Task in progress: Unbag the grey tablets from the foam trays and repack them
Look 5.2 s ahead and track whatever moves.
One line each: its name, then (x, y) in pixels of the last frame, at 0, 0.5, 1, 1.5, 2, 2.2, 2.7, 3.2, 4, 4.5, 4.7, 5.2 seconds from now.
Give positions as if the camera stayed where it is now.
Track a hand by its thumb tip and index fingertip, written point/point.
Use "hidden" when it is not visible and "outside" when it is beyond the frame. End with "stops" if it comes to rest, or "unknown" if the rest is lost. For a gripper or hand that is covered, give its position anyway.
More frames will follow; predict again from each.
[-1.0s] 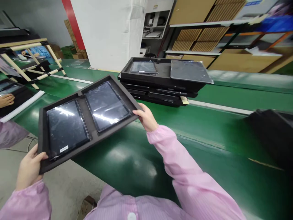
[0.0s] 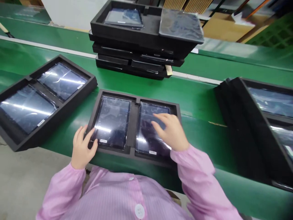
clear plastic film: (113, 122) (113, 121) (113, 121) (112, 124) (111, 128) (112, 124) (102, 129) (97, 164) (104, 155) (115, 117) stops
left hand: (96, 139)/(96, 129) (93, 140)/(96, 137) (94, 138)/(100, 139) (93, 136)/(96, 137) (91, 143)/(92, 144) (92, 142)/(94, 144) (101, 146)/(104, 143) (101, 146)/(103, 143) (101, 143)/(104, 140) (123, 141)/(127, 135) (135, 145)/(140, 138) (141, 149)/(147, 145)
right hand: (153, 121)/(153, 115) (121, 104)/(123, 99) (136, 124)/(133, 120) (128, 137)/(125, 139) (126, 126)/(121, 128) (121, 126)/(120, 127) (112, 140)/(106, 143) (119, 157)/(118, 159) (119, 144)/(118, 143) (142, 137)/(139, 129) (169, 136)/(164, 133) (173, 113)/(172, 108)

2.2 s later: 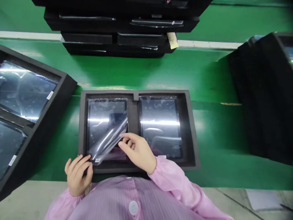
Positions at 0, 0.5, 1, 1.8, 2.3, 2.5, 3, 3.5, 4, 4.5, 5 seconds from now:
clear plastic film: (108, 133) (96, 147) (99, 202) (104, 190) (108, 130) stops
clear plastic film: (161, 128) (161, 128) (161, 128) (161, 128) (161, 128) (161, 128) (161, 128) (162, 127) (196, 155) (179, 187) (130, 143)
left hand: (89, 163)/(92, 165) (99, 168)/(102, 163) (99, 168)/(102, 162) (99, 166)/(102, 161) (125, 156)/(128, 147) (140, 158)/(144, 148) (148, 158)/(153, 152) (149, 157)/(151, 157) (150, 157)/(150, 156) (148, 159)/(148, 157) (146, 157)/(142, 147)
right hand: (119, 140)/(118, 138) (111, 168)/(104, 174) (124, 187)/(123, 194) (121, 172)/(119, 171) (148, 154)/(142, 145) (180, 142)/(174, 137) (179, 105)/(177, 98) (180, 108)/(177, 110) (254, 147)/(255, 153) unknown

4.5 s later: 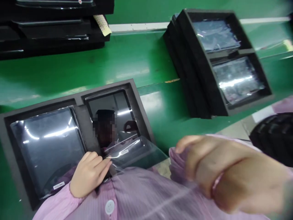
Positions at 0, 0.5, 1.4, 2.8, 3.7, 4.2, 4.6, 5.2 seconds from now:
grey tablet: (48, 151) (48, 151) (56, 148) (66, 159) (61, 198) outside (29, 210) outside
grey tablet: (114, 122) (114, 122) (114, 126) (75, 144) (74, 187) (42, 194) (40, 178) (40, 185)
clear plastic film: (48, 151) (48, 151) (56, 149) hidden hidden hidden hidden hidden
clear plastic film: (144, 171) (87, 153) (114, 124) hidden hidden hidden hidden hidden
left hand: (109, 161)/(110, 158) (107, 161)/(103, 151) (69, 160)/(39, 156) (37, 156)/(55, 146) outside/(11, 218) unknown

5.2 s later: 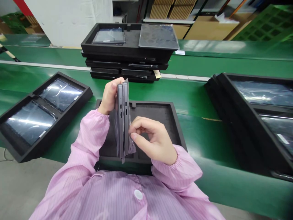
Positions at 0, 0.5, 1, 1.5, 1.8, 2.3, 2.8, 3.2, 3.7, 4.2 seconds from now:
grey tablet: (126, 119) (130, 122) (131, 121) (131, 134) (132, 135) (134, 129) (125, 121) (124, 118) (120, 114) (121, 114)
grey tablet: (120, 120) (123, 123) (123, 123) (124, 135) (125, 135) (125, 130) (119, 123) (118, 118) (116, 114) (116, 115)
left hand: (114, 82)/(121, 95) (116, 83)/(125, 97) (116, 83)/(125, 96) (116, 99)/(127, 105) (118, 97)/(129, 107) (112, 91)/(115, 93) (106, 81)/(116, 95) (107, 80)/(115, 89) (106, 77)/(114, 88) (104, 79)/(115, 89)
right hand: (132, 134)/(133, 138) (125, 143)/(133, 136) (129, 141)/(135, 137) (115, 150)/(132, 142) (116, 148)/(134, 143) (120, 142)/(134, 138) (123, 167)/(131, 157) (132, 162)/(129, 151) (129, 147)/(132, 150) (128, 142)/(125, 139)

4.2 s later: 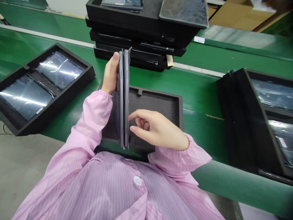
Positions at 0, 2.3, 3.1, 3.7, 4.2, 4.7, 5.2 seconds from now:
grey tablet: (126, 98) (127, 96) (149, 114) (127, 100) (135, 96) (143, 104) (141, 115)
grey tablet: (121, 98) (120, 97) (137, 112) (121, 101) (129, 95) (134, 104) (132, 114)
left hand: (113, 50)/(124, 67) (106, 50)/(123, 70) unknown
right hand: (132, 128)/(129, 124) (120, 133)/(126, 103) (133, 127)/(137, 101) (123, 146)/(126, 111) (130, 137)/(131, 119) (142, 117)/(144, 124) (183, 58)/(181, 58)

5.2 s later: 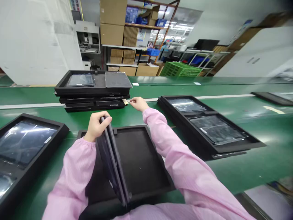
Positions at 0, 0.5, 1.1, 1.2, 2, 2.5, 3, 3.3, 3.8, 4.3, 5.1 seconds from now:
grey tablet: (116, 159) (115, 161) (116, 157) (116, 158) (114, 156) (112, 154) (116, 158) (117, 160) (116, 159) (113, 152) (114, 151)
grey tablet: (109, 161) (108, 163) (109, 159) (109, 159) (108, 158) (106, 157) (109, 160) (111, 162) (109, 161) (107, 154) (107, 154)
tiny red sticker: hidden hidden hidden hidden hidden (117, 106) (115, 115) (116, 116) (121, 128) (118, 171) (120, 170)
left hand: (110, 117)/(107, 123) (104, 119)/(102, 127) (103, 118)/(103, 126) (103, 118)/(103, 125) (104, 117)/(103, 124) (105, 115)/(108, 119) (112, 122)/(116, 115) (114, 124)/(118, 119) (114, 123)/(117, 123) (108, 116)/(107, 123) (110, 116)/(107, 123)
right hand: (130, 103)/(129, 103) (124, 103)/(125, 102) (124, 103)/(125, 102) (123, 103)/(124, 102) (123, 104)/(125, 103) (118, 106)/(118, 107) (116, 115)/(115, 116) (117, 117)/(116, 115) (122, 129)/(121, 131) (121, 170)/(119, 173) (122, 168)/(121, 172)

